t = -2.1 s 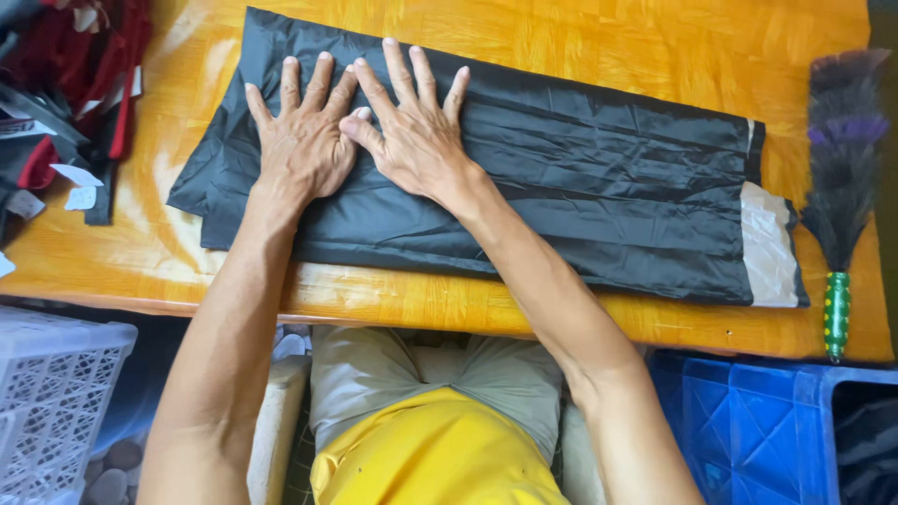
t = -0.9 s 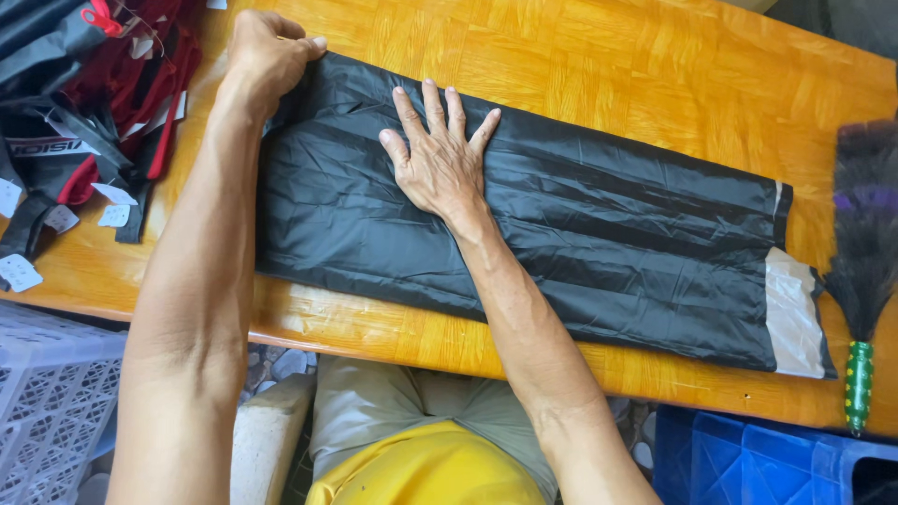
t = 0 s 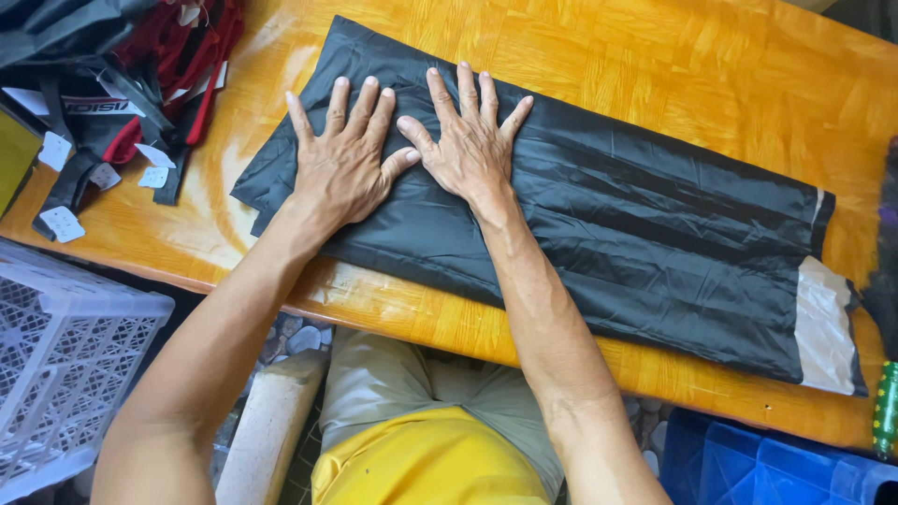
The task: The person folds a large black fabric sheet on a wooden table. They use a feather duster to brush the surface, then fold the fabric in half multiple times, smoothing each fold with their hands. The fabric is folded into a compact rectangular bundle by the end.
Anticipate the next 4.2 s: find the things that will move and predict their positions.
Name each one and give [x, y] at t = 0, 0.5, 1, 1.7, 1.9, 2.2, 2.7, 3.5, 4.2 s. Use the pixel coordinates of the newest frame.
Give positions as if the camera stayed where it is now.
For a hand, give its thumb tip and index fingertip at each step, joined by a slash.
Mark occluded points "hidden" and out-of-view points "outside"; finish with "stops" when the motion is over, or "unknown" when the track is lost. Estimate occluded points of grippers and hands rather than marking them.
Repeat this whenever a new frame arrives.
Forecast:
left hand: [419, 153]/[392, 91] [394, 174]/[365, 100] [391, 169]/[362, 100] [430, 238]/[392, 164] [351, 193]/[308, 146] [281, 166]/[278, 154] [445, 171]/[443, 127] [483, 182]/[465, 121] [497, 185]/[471, 122]
right hand: [405, 121]/[432, 71] [409, 119]/[433, 65] [395, 220]/[404, 155] [414, 210]/[409, 158] [406, 212]/[410, 158] [401, 215]/[411, 156] [413, 213]/[417, 157] [496, 187]/[531, 138] [696, 226]/[745, 209]

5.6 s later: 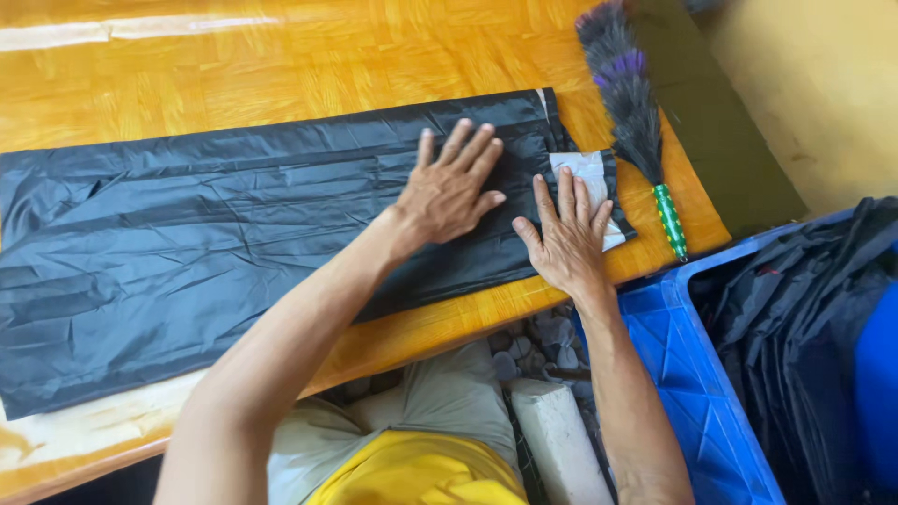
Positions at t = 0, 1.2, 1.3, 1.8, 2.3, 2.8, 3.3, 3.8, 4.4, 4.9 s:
black fabric sheet with silver lining: [302, 229] [314, 226] [313, 226] [305, 233] [284, 240] [291, 234] [301, 232] [300, 234] [310, 225] [307, 226]
left hand: [499, 198]/[492, 145] [529, 208]/[529, 159] [530, 208]/[530, 159] [528, 211]/[528, 163] [529, 212]/[527, 162] [529, 211]/[527, 160] [529, 213]/[527, 163] [534, 216]/[528, 164] [541, 248]/[527, 164] [535, 204]/[528, 161]
right hand: [517, 221]/[537, 179] [597, 147]/[616, 144] [588, 153]/[607, 142] [574, 161]/[580, 148] [544, 159]/[543, 161] [595, 137]/[595, 137] [608, 159]/[619, 168] [620, 219]/[635, 209] [538, 241]/[580, 199] [594, 217]/[639, 198]

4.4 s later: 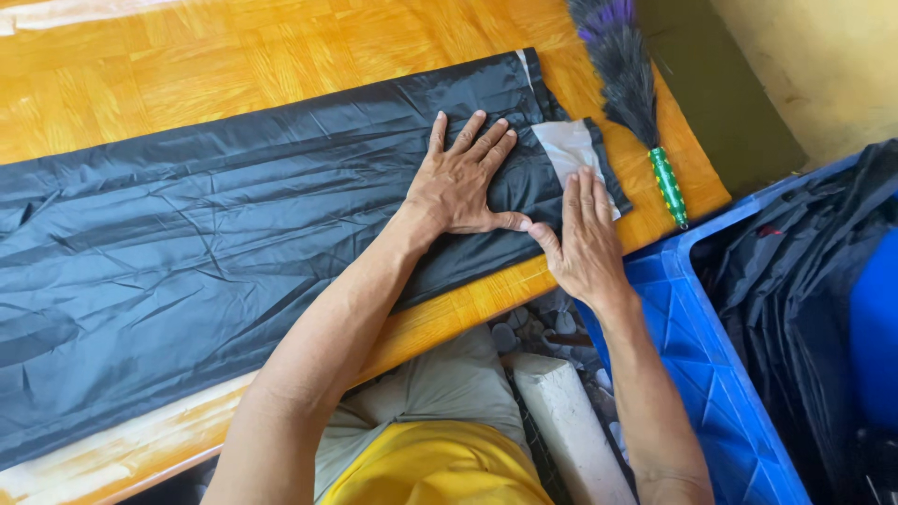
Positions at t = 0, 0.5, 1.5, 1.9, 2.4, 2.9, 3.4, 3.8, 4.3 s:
left hand: [534, 231]/[512, 138] [524, 184]/[512, 135] [504, 194]/[514, 160] [510, 165]/[511, 112] [505, 164]/[513, 130] [503, 165]/[510, 112] [501, 167]/[510, 116] [503, 165]/[512, 113] [507, 156]/[495, 95]
right hand: [530, 224]/[572, 174] [586, 189]/[633, 165] [590, 130]/[586, 116] [527, 162]/[535, 148] [517, 209]/[507, 188] [526, 231]/[524, 222] [567, 220]/[590, 191] [559, 218]/[571, 210] [612, 199]/[619, 176]

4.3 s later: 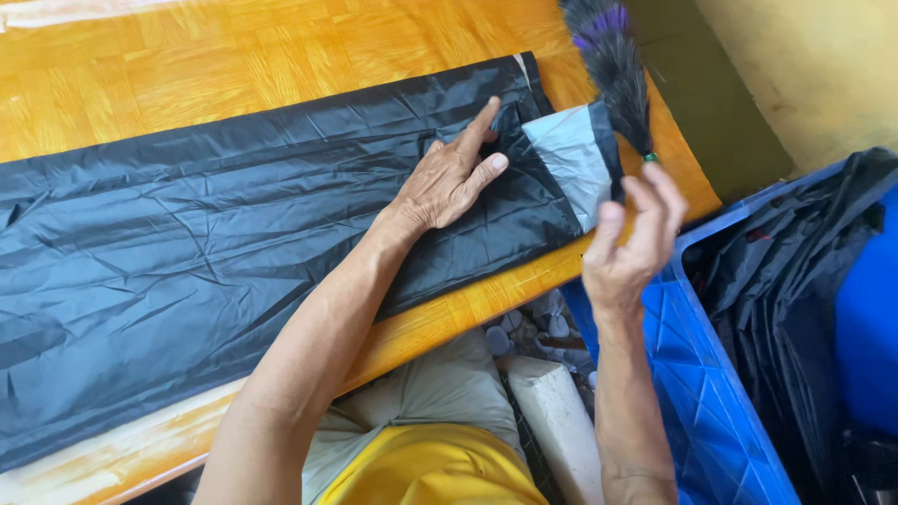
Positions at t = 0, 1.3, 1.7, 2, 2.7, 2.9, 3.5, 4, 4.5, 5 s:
black fabric sheet with silver lining: [281, 229] [288, 221] [277, 229] [261, 237] [275, 232] [281, 228] [285, 220] [285, 215] [273, 225] [269, 225]
left hand: [504, 160]/[491, 100] [366, 219]/[337, 162] [157, 269]/[96, 219] [158, 273]/[101, 219] [157, 272]/[99, 219] [158, 262]/[100, 214] [157, 241]/[121, 197] [139, 217]/[111, 159] [267, 229]/[238, 204] [264, 227]/[233, 206]
right hand: [607, 204]/[615, 181] [468, 188]/[483, 141] [469, 187]/[483, 141] [418, 205]/[427, 148] [449, 202]/[462, 152] [448, 201]/[463, 152] [436, 163]/[431, 131] [428, 148]/[427, 118] [396, 174]/[402, 130] [389, 166]/[395, 121]

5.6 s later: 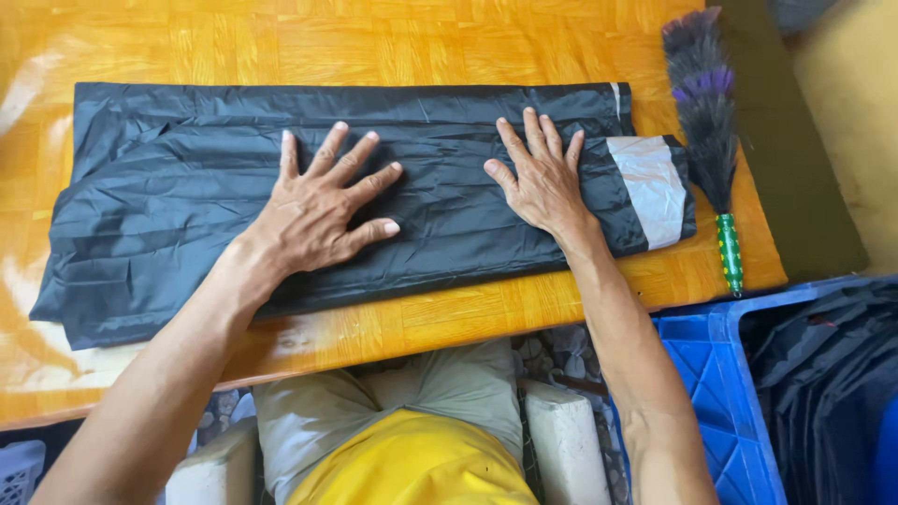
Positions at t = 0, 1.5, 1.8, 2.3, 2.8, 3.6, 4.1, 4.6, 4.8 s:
black fabric sheet with silver lining: [368, 194] [364, 198] [365, 196] [358, 197] [368, 194] [380, 191] [378, 192] [385, 186] [385, 181]
left hand: [393, 226]/[395, 165] [437, 258]/[422, 153] [431, 252]/[422, 154] [436, 261]/[422, 154] [431, 246]/[417, 153] [277, 212]/[230, 136] [258, 204]/[210, 138] [225, 145]/[208, 126] [220, 149]/[197, 128]
right hand: [487, 164]/[500, 122] [478, 205]/[493, 131] [426, 282]/[415, 203] [585, 206]/[614, 149] [417, 180]/[416, 134] [410, 193]/[416, 132] [411, 188]/[418, 131] [459, 142]/[456, 130] [456, 134]/[455, 126]

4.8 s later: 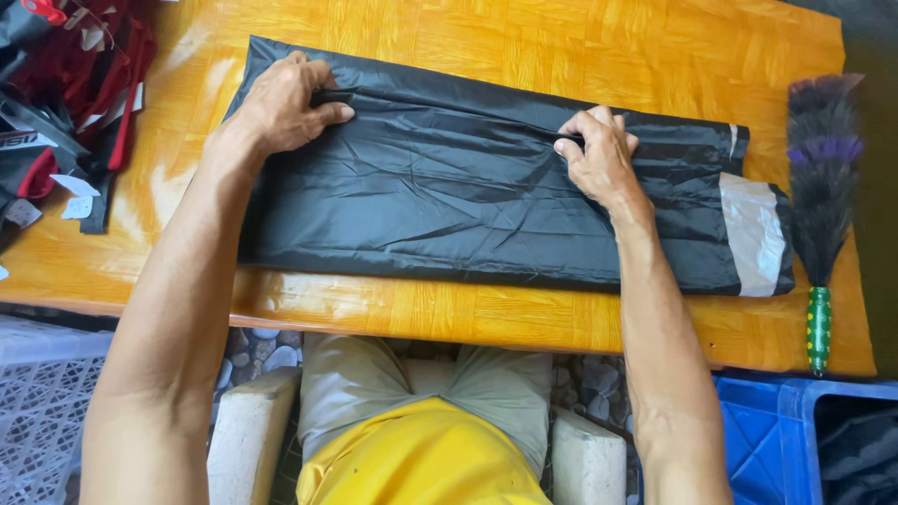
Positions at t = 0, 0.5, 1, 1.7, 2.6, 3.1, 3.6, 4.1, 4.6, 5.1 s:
left hand: [348, 113]/[332, 90] [350, 109]/[340, 70] [463, 182]/[459, 131] [377, 213]/[350, 141] [443, 191]/[430, 125] [501, 201]/[496, 138] [505, 209]/[500, 136] [506, 209]/[499, 137] [489, 182]/[495, 136] [488, 189]/[478, 189]
right hand: [562, 145]/[562, 138] [565, 144]/[564, 136] [561, 142]/[562, 137] [558, 141]/[564, 138] [562, 145]/[566, 137] [554, 143]/[564, 118] [552, 171]/[583, 126] [620, 184]/[661, 142] [562, 215]/[590, 173] [513, 141]/[513, 96]

